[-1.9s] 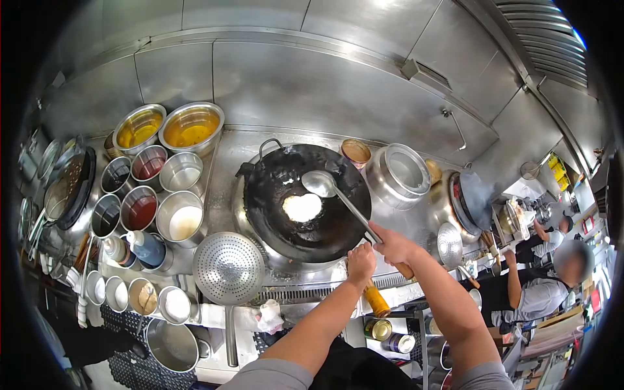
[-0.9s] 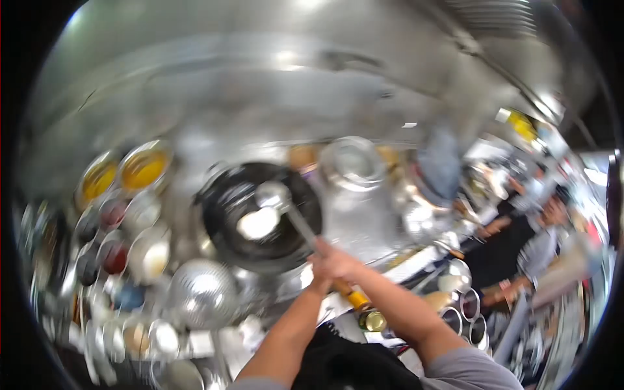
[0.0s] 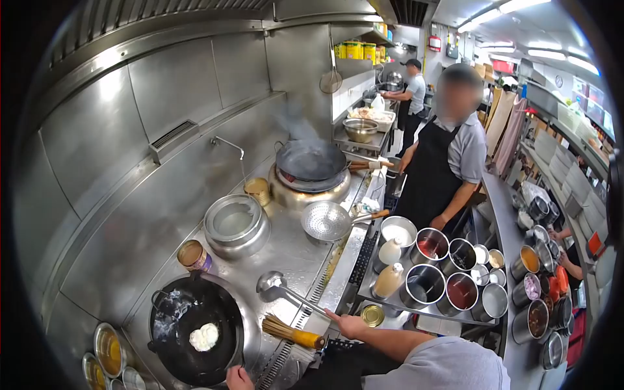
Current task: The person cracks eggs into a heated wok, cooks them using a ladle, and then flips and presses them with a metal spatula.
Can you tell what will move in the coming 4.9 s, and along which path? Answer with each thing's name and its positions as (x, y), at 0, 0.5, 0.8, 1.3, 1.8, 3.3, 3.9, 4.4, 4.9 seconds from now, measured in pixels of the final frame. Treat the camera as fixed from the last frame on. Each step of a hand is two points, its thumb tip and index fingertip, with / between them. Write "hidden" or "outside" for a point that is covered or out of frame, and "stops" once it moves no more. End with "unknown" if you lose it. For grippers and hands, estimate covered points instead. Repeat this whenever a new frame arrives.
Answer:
long steel ladle: (302, 300) (302, 295) (297, 287) (241, 285) (210, 323) (286, 328) stops
left hand: (242, 370)/(240, 366) (246, 375)/(245, 378) (233, 376)/(234, 376) outside (163, 379)/(164, 379) unknown
right hand: (341, 325)/(328, 309) (338, 315)/(336, 309) (333, 309)/(331, 302) (288, 306)/(274, 297) (245, 314)/(225, 308) (316, 349)/(308, 336) outside outside outside

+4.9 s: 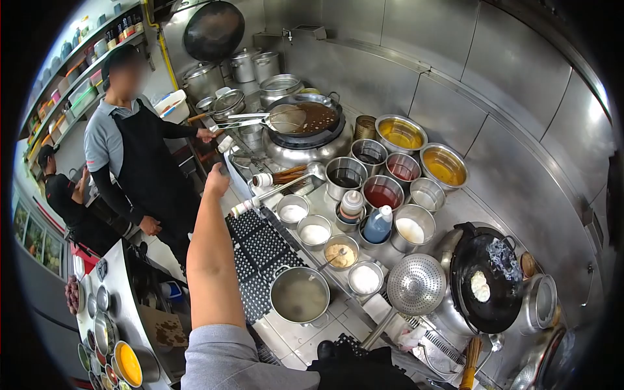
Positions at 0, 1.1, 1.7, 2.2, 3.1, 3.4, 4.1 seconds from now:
metal spatula with wooden handle: (237, 124) (201, 86) (396, 185) (529, 291) (546, 321) (536, 312) (535, 305)
left hand: (227, 177)/(220, 164) (194, 157)/(181, 140) (166, 151)/(162, 139) (489, 352)/(491, 341) (477, 332)/(472, 331) stops
right hand: (418, 350)/(425, 338) (420, 360)/(424, 348) outside (467, 360)/(484, 336) (542, 347)/(548, 336) (544, 316)/(540, 314) (546, 311)/(541, 307)

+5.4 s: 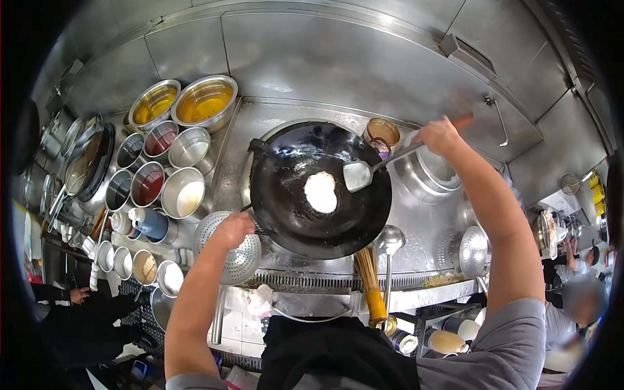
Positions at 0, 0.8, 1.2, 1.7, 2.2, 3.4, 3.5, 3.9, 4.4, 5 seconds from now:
metal spatula with wooden handle: (400, 154) (334, 120) (321, 113) (324, 124) (393, 145) (363, 246) (367, 247) (396, 228) (396, 191) (386, 182)
fried egg: (321, 192) (312, 192) (308, 189) (305, 192) (303, 194) (316, 216) (315, 217) (315, 211) (311, 198) (313, 194)
left hand: (252, 231)/(251, 232) (250, 237)/(251, 238) (251, 238)/(251, 239) (250, 240)/(251, 241) (272, 267)/(276, 263) (366, 274)/(367, 267) (366, 274)/(366, 267) (338, 277)/(345, 269) (300, 271)/(307, 266) (301, 271)/(306, 266)
right hand: (427, 143)/(418, 142) (346, 95)/(345, 100) (329, 87)/(322, 96) (331, 97)/(330, 100) (416, 133)/(416, 131) (365, 258)/(367, 248) (371, 252)/(374, 244) (412, 217)/(414, 215) (422, 183)/(411, 184) (412, 178)/(403, 178)

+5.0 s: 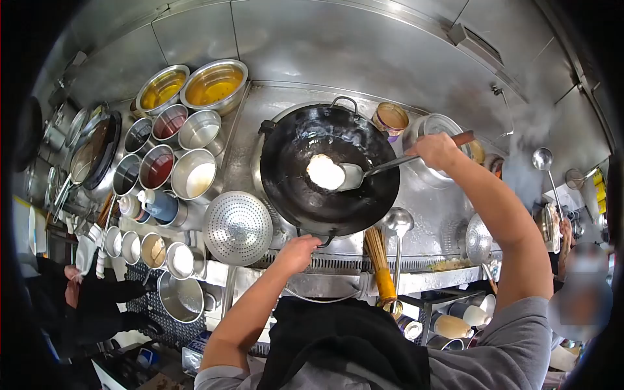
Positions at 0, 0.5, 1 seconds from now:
metal spatula with wooden handle: (398, 162) (407, 180) (380, 192)
fried egg: (326, 173) (326, 172) (312, 173)
left hand: (313, 249)/(318, 244) (315, 247)/(319, 243) (305, 248)/(305, 248)
right hand: (422, 159)/(413, 158) (438, 179)/(421, 175) (406, 206)/(410, 206)

